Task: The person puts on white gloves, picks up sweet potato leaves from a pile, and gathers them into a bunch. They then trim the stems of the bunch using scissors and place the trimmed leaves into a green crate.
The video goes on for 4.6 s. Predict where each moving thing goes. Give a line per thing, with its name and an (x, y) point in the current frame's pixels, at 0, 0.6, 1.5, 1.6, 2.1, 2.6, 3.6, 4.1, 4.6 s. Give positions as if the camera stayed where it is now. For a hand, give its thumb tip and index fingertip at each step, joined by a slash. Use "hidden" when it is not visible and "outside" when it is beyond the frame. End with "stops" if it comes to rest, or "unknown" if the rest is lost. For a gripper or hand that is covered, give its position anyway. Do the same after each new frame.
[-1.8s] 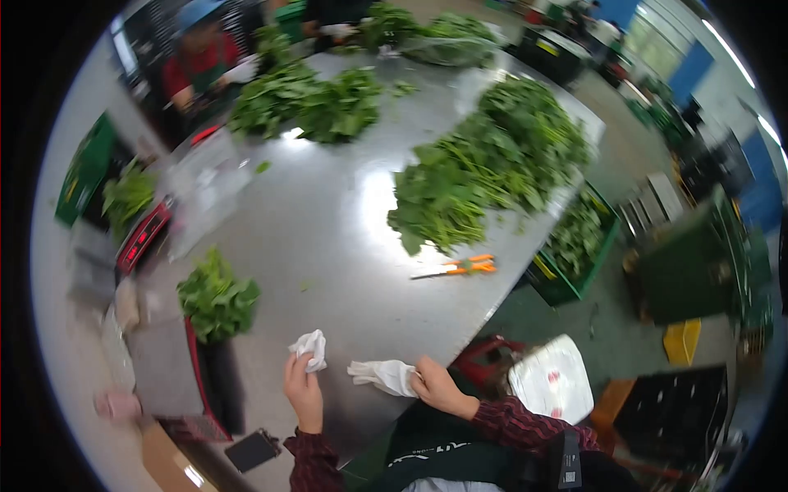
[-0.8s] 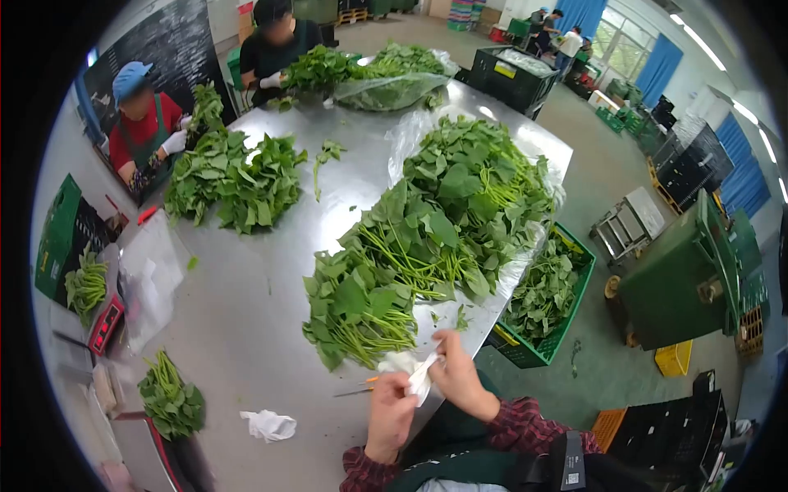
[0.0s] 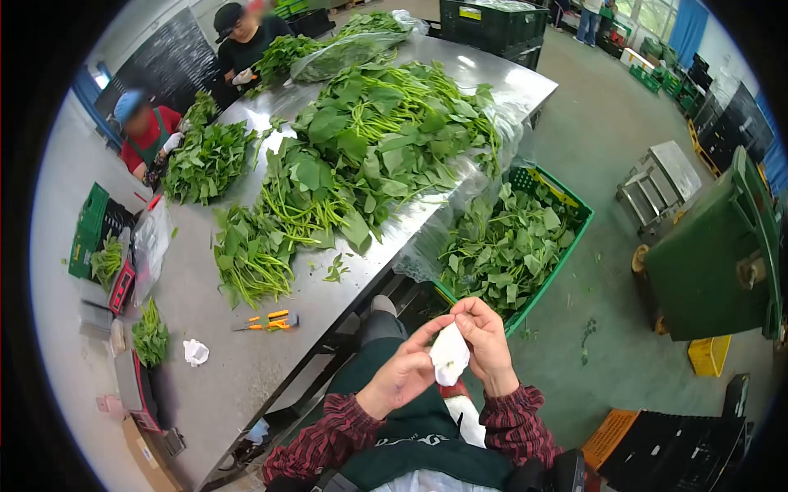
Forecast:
white glove: (449, 353) (382, 338) (348, 348) (353, 368) (338, 411) (291, 420) (391, 310) (355, 308) (302, 268)
left hand: (433, 358)/(447, 317) (361, 344)/(358, 320) (356, 371)/(352, 366) (355, 381)/(349, 374) (335, 429)/(313, 410) (264, 450)/(263, 454) (384, 359)/(382, 353) (364, 372)/(359, 370) (199, 350)/(190, 337)
right hand: (458, 316)/(455, 310) (422, 335)/(424, 336) outside outside/(348, 488) (369, 421)/(375, 408) (393, 466)/(351, 472) (378, 333)/(371, 316) (349, 322)/(350, 320) (314, 279)/(332, 262)

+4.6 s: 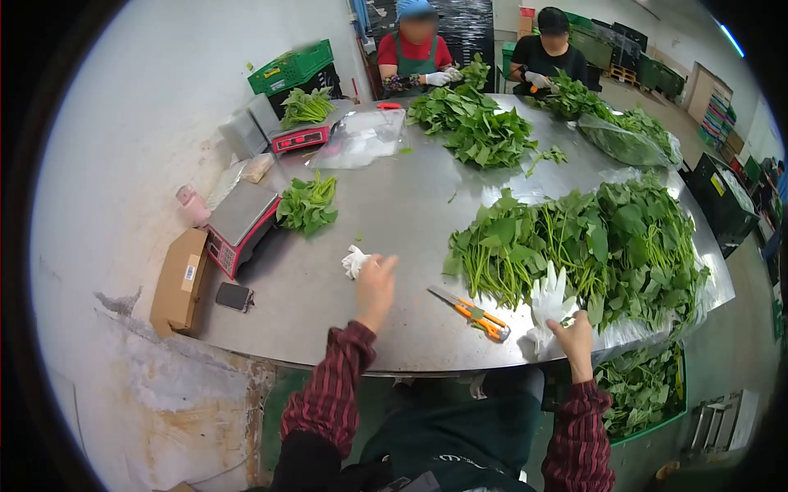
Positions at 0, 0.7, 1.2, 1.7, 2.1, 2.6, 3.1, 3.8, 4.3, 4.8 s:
white glove: (356, 262) (530, 377) (541, 405) (548, 416) (542, 406) (537, 396) (531, 407) (552, 447) (556, 375) (584, 389)
left hand: (392, 280)/(396, 263) (528, 373)/(531, 364) (543, 393)/(555, 389) (550, 413)/(559, 407) (541, 399)/(552, 401) (551, 398)/(559, 393) (548, 407)/(548, 400) (582, 469)/(573, 465) (575, 383)/(576, 377) (564, 437)/(572, 433)
right hand: (551, 323)/(570, 322) (534, 386)/(547, 379) (577, 406)/(577, 399) (580, 394)/(577, 392) (577, 398)/(575, 395) (567, 407)/(565, 404) (570, 428)/(579, 413) (633, 473)/(643, 466) (525, 445)/(528, 422) (583, 400)/(587, 387)

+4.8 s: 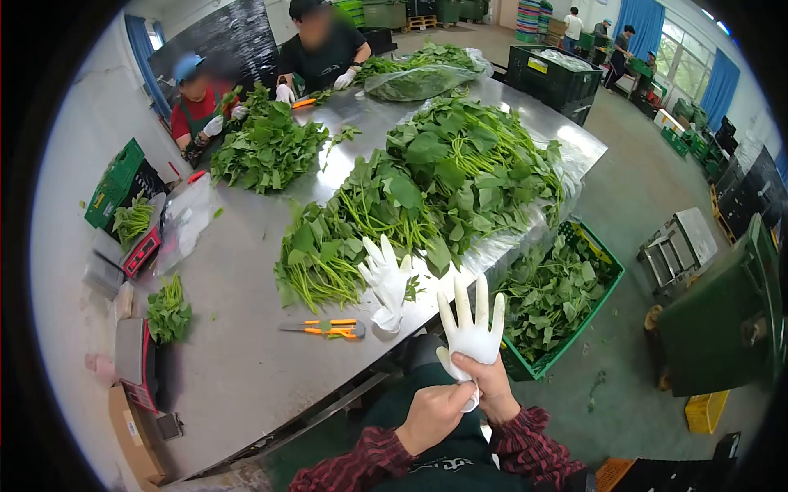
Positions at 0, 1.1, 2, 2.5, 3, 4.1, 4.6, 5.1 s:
white glove: (472, 332) (495, 378) (470, 397) (485, 388) (470, 373) (480, 351) (472, 369) (495, 362)
left hand: (466, 397)/(469, 390) (473, 405)/(482, 396) (460, 396)/(462, 381) (476, 384)/(474, 381) (492, 411)/(496, 404) (487, 394)/(482, 395) (497, 416)/(494, 416) (454, 380)/(455, 368)
right hand: (453, 355)/(454, 338) (482, 400)/(487, 398) (466, 416)/(470, 414) (501, 384)/(502, 384) (478, 393)/(471, 386) (476, 362)/(481, 339) (441, 360)/(443, 343) (461, 351)/(451, 329)

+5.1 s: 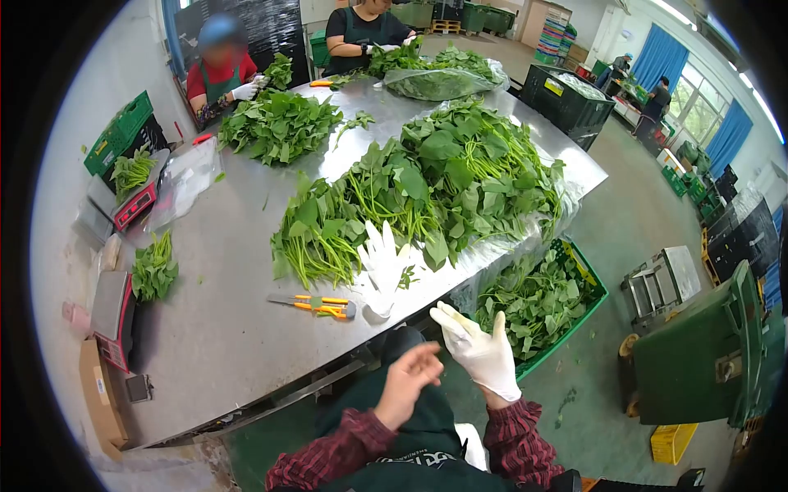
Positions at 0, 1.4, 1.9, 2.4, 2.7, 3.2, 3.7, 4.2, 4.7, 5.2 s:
white glove: (383, 267) (383, 267) (383, 267) (383, 267) (383, 267) (383, 267) (383, 256) (489, 316) (477, 344) (467, 353)
left hand: (443, 368)/(444, 357) (469, 391)/(469, 384) (485, 417)/(488, 410) (424, 363)/(430, 353) outside (432, 388)/(439, 388) (380, 272)/(382, 269) (502, 409)/(535, 387) unknown
right hand: (453, 340)/(445, 318) (513, 324)/(446, 317) (504, 320)/(463, 316) (513, 315)/(458, 331) (479, 334)/(437, 349) (475, 350)/(444, 367) (430, 333)/(432, 338) (494, 303)/(485, 310) (503, 341)/(498, 346) (482, 347)/(479, 367)

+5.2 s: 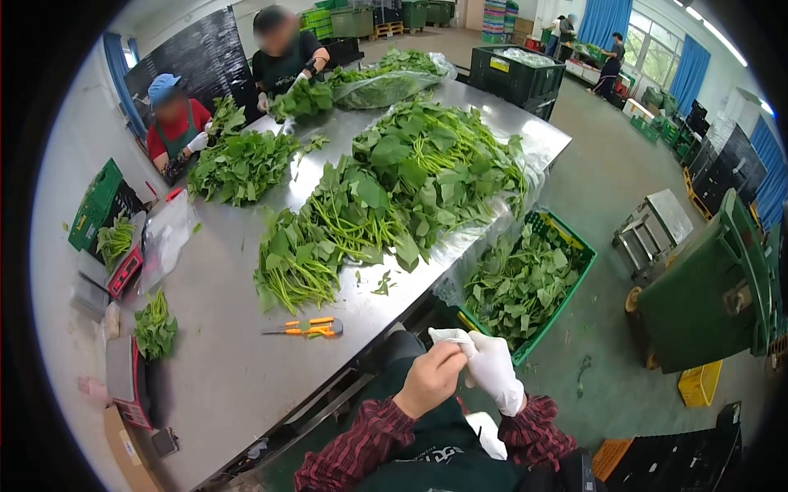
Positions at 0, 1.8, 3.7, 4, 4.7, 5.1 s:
left hand: (459, 364)/(464, 361) (463, 316)/(489, 332) (309, 465)/(316, 468) (331, 449)/(338, 455) (366, 445)/(371, 449) (343, 409)/(341, 417)
right hand: (459, 337)/(462, 356) (421, 384)/(430, 390) (492, 416)/(500, 437) (478, 408)/(487, 427) (476, 343)/(486, 347) (411, 248)/(414, 245)

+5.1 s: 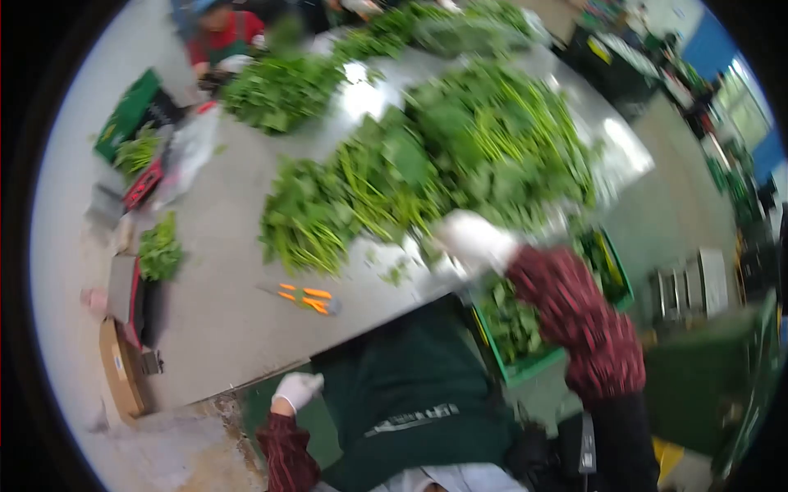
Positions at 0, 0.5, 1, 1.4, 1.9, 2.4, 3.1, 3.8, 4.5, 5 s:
sweet potato leaf sprig: hidden hidden (364, 169) (355, 182) (420, 208) (326, 214) (366, 227) (324, 258) (259, 286) (310, 235)
sweet potato leaf sprig: hidden hidden hidden hidden hidden hidden hidden hidden (329, 183) (357, 248)
left hand: (321, 383)/(317, 388) (392, 367)/(404, 360) (391, 352)/(403, 345) (385, 253)/(387, 242) (424, 286)/(426, 286) (371, 272)/(383, 274) (414, 310)/(406, 303) (384, 314)/(389, 309) (300, 302)/(308, 295) (375, 284)/(378, 281)
right hand: (436, 254)/(442, 248) (481, 313)/(493, 317) (367, 194)/(367, 194) (398, 259)/(400, 255) (425, 275)/(427, 279) (576, 265)/(586, 271) (424, 290)/(428, 294) (400, 320)/(402, 321) (356, 229)/(364, 230) (385, 293)/(386, 293)

